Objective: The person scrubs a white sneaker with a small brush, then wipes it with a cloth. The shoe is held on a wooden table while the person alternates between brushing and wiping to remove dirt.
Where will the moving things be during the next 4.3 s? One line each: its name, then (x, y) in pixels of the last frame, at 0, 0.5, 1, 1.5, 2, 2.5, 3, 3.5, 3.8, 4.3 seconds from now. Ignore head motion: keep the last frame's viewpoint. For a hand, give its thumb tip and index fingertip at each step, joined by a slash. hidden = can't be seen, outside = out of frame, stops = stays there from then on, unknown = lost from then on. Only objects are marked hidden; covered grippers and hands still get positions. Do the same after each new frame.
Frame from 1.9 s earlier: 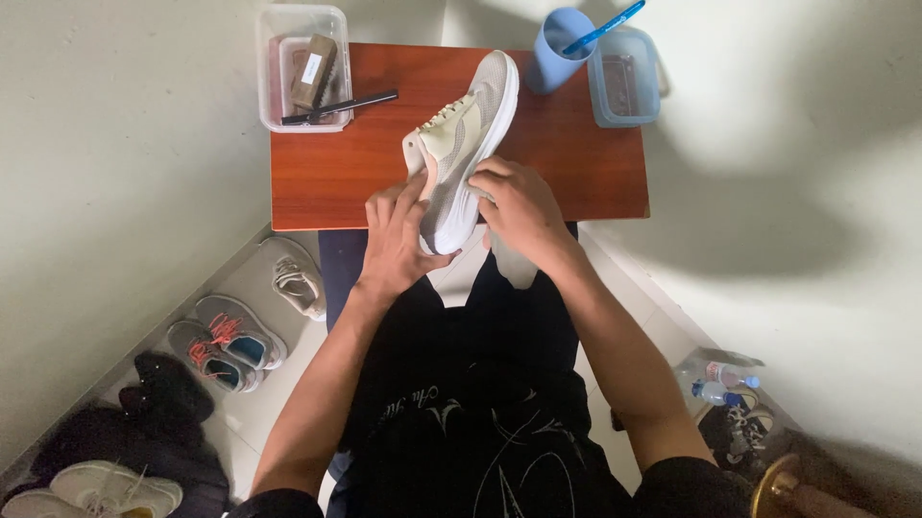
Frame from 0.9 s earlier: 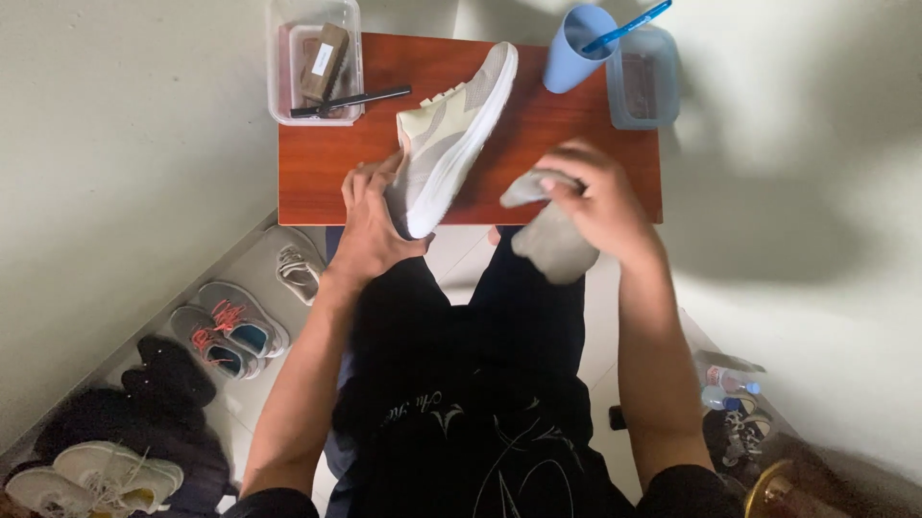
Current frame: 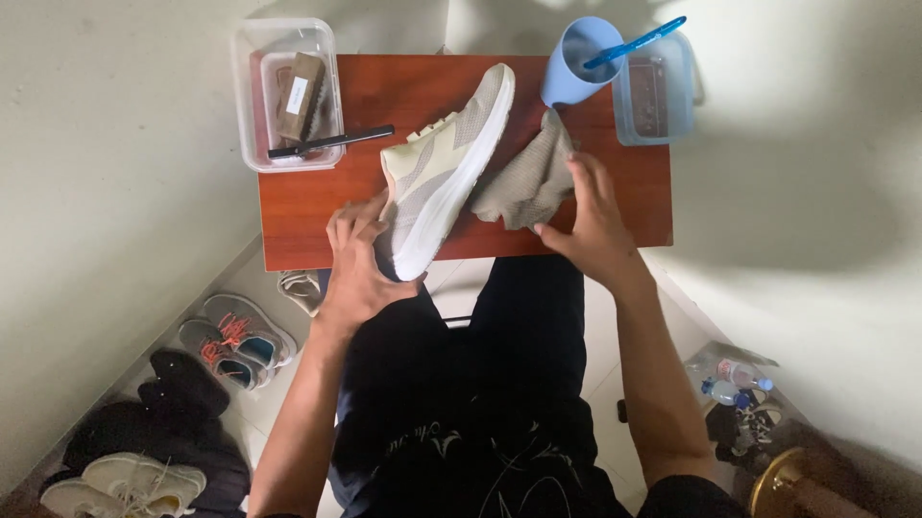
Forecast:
gray cleaning cloth: (530, 181) (527, 181) (558, 186) (607, 221) (569, 189) (536, 219) (568, 213) (568, 224) (560, 199) (558, 221)
left hand: (427, 271)/(388, 225) (424, 273)/(381, 218) (512, 245)/(516, 225) (566, 194)/(589, 141) (555, 159)/(562, 145) (534, 189)/(568, 179) (557, 231)/(560, 179) (541, 231)/(543, 201) (527, 196)/(532, 162) (545, 228)/(540, 180)
right hand: (536, 233)/(567, 161) (523, 202)/(568, 137) (590, 179)/(597, 146) (629, 197)/(618, 180) (600, 203)/(586, 178) (547, 220)/(560, 208) (579, 223)/(593, 187) (590, 219)/(571, 187) (559, 234)/(571, 185) (559, 225)/(589, 183)

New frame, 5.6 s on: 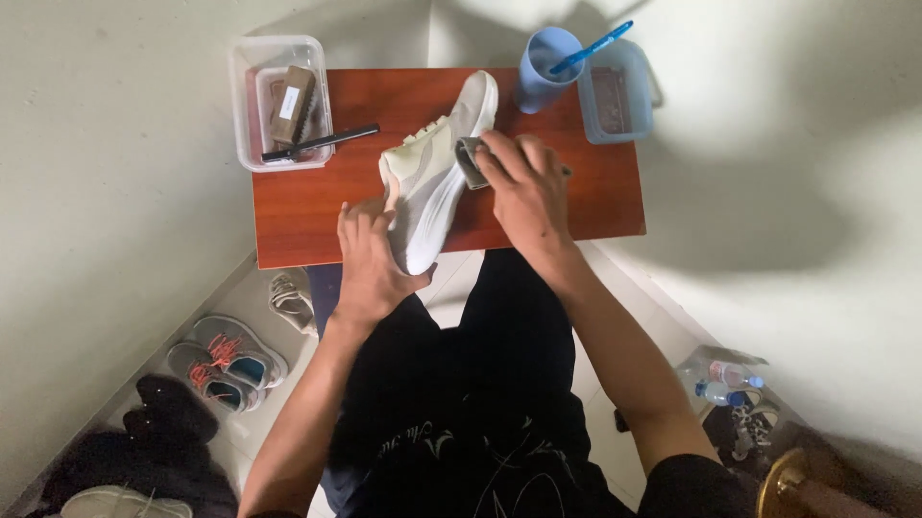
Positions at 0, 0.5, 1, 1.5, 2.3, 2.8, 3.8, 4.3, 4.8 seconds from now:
white and beige sneaker: (436, 168) (444, 168) (442, 171) (450, 174) (428, 170) (412, 172) stops
gray cleaning cloth: (475, 161) (467, 213) (464, 252) (474, 213) (467, 252) (516, 209) (595, 188) (593, 187) (589, 179)
left hand: (431, 269)/(394, 213) (429, 261)/(405, 221) (435, 264)/(398, 223) (437, 267)/(413, 227) (427, 263)/(376, 217) (458, 258)/(413, 212) (582, 233)/(587, 193) (581, 236)/(585, 186) (496, 185)/(484, 135)
right hand: (494, 164)/(479, 154) (466, 226)/(452, 224) (465, 252)/(463, 264) (489, 220)/(468, 225) (498, 252)/(462, 260) (534, 198)/(535, 176) (581, 196)/(600, 167) (584, 197)/(606, 165) (492, 134)/(497, 84)

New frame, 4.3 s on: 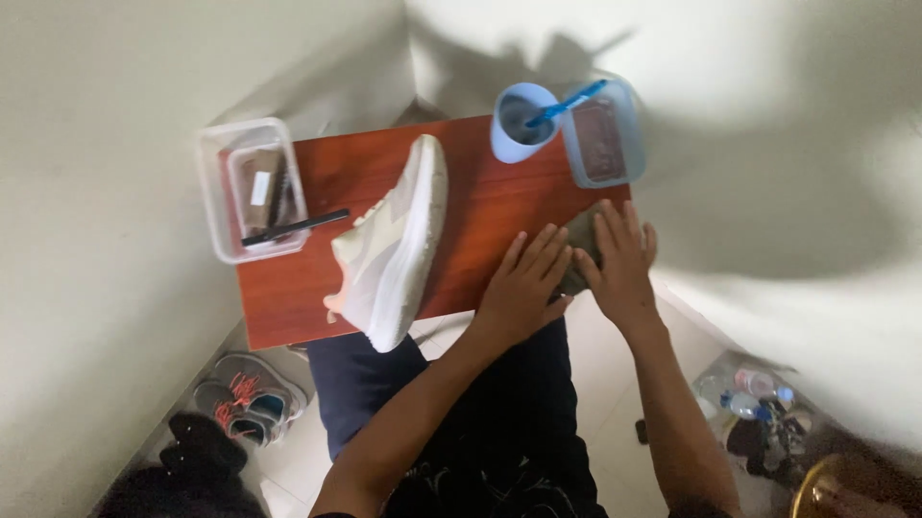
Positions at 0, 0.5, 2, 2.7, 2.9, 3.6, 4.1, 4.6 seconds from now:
small black brush: (295, 227) (295, 227) (314, 207) (359, 187) (450, 160) (545, 141) (558, 163) (477, 225)
left hand: (572, 296)/(572, 247) (466, 283)/(449, 235) (310, 278)/(277, 249) (326, 260)/(301, 227) (417, 237)/(398, 198) (535, 207)/(532, 164) (538, 212)/(532, 167) (407, 304)/(348, 252)
right hand: (575, 251)/(597, 215) (460, 228)/(458, 181) (360, 207)/(342, 193) (392, 205)/(381, 183) (475, 187)/(477, 165) (545, 151)/(551, 145) (569, 170)/(573, 163) (498, 224)/(489, 219)

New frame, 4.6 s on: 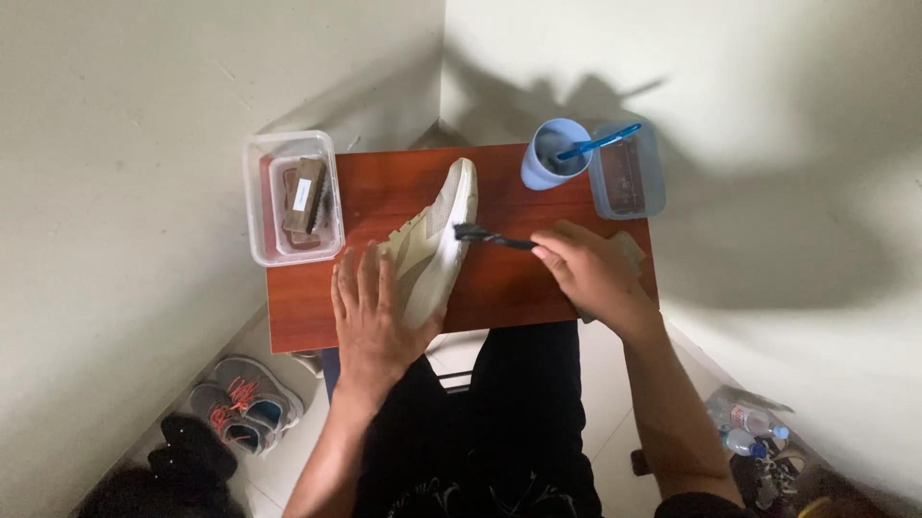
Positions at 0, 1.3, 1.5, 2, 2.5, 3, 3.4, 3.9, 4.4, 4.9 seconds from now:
white and beige sneaker: (429, 253) (458, 258) (462, 262) (461, 257) stops
small black brush: (514, 243) (512, 269) (516, 271) (493, 274) (484, 278) (472, 286) (476, 283) (485, 285) (494, 290) (504, 271)
left hand: (440, 314)/(390, 259) (442, 334)/(433, 271) (455, 340)/(448, 275) (453, 329)/(444, 275) stops
right hand: (536, 244)/(525, 239) (519, 261)/(558, 267) (524, 268)/(541, 261) (490, 274)/(526, 271) (478, 277)/(502, 273) (466, 283)/(490, 285) (472, 283)/(497, 277) (483, 286)/(505, 280) (489, 291)/(516, 286) (499, 271)/(531, 273)

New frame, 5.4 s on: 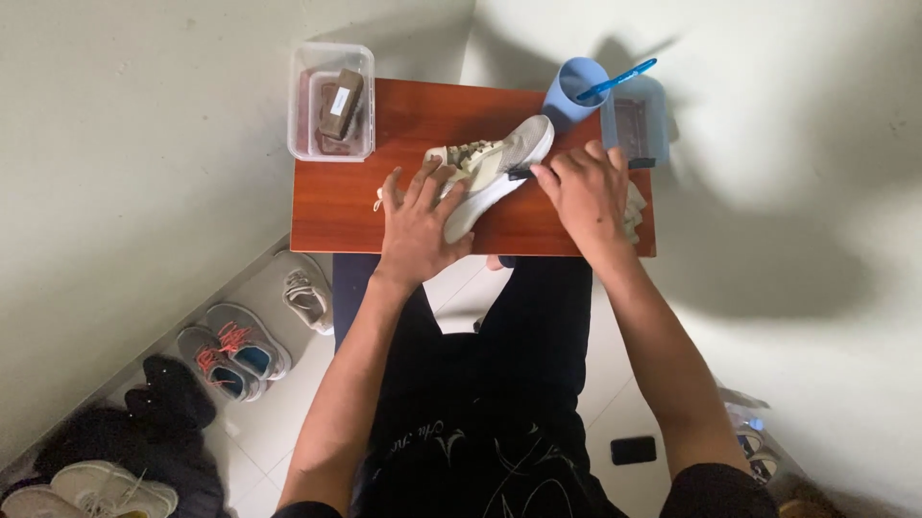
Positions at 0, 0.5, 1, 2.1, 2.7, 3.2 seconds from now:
small black brush: (534, 171) (517, 189) (506, 200) (526, 184) (500, 200) (490, 214)
right hand: (530, 172)/(560, 179) (510, 186)/(538, 194) (499, 203)/(529, 213) (520, 185)/(547, 198) (495, 202)/(520, 215) (486, 206)/(509, 227)

